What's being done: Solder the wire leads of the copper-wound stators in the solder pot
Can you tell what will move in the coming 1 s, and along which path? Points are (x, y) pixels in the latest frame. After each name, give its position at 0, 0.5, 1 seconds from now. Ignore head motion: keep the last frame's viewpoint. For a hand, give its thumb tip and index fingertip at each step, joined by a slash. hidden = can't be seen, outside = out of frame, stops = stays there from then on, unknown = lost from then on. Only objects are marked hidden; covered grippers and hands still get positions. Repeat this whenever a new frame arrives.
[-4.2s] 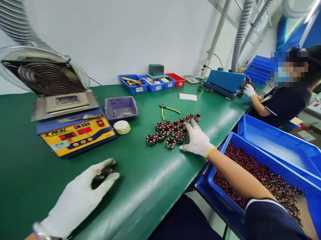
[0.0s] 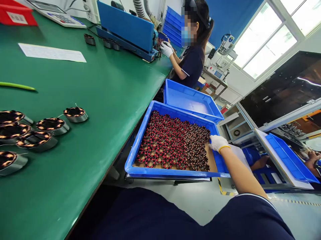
right hand: (210, 144)/(211, 141) (201, 134)/(202, 131) (32, 166)/(48, 117)

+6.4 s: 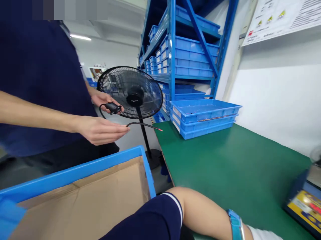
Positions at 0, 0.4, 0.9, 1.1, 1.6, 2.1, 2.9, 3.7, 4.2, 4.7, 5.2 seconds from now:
black device with cable: (138, 123) (138, 123) (138, 123) (179, 146) (211, 174) (246, 207) (251, 212) (258, 212) outside outside outside

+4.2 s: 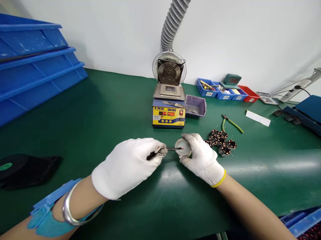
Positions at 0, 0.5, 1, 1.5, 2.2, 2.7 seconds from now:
black device with cable: (165, 149) (166, 154) (165, 156) (161, 149) (161, 73) (167, 77)
small white flux jar: (183, 148) (180, 150) (180, 150) (184, 146) (194, 125) (194, 126)
left hand: (158, 152)/(161, 154) (160, 156)/(155, 163) (161, 160)/(156, 164) (157, 152)/(157, 152) (160, 70)/(153, 67) (170, 71)/(164, 67)
right hand: (184, 156)/(183, 136) (184, 158)/(180, 137) (184, 157)/(178, 138) (188, 152)/(186, 132) (195, 131)/(195, 124) (194, 132)/(195, 125)

